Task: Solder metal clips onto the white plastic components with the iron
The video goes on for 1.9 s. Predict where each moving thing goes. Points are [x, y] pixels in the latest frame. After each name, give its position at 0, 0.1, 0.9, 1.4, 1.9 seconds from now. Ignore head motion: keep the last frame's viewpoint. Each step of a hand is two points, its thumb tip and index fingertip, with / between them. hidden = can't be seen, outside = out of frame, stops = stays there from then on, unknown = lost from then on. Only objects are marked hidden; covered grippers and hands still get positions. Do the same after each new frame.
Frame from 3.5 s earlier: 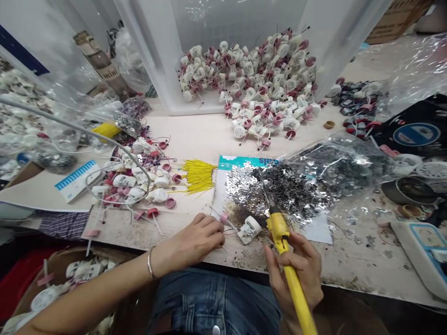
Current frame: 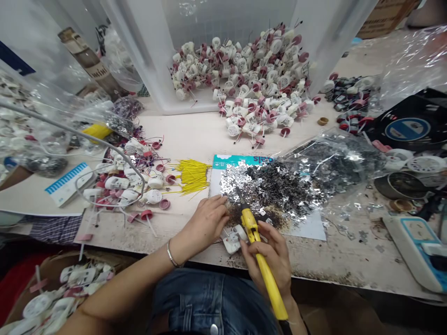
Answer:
yellow soldering iron: [261, 258] [265, 261] [284, 272] [280, 268] [289, 263]
right hand: [247, 245]/[249, 253] [250, 248]/[252, 257] [280, 277]/[281, 259] [278, 273]/[269, 253] [278, 263]/[276, 252]

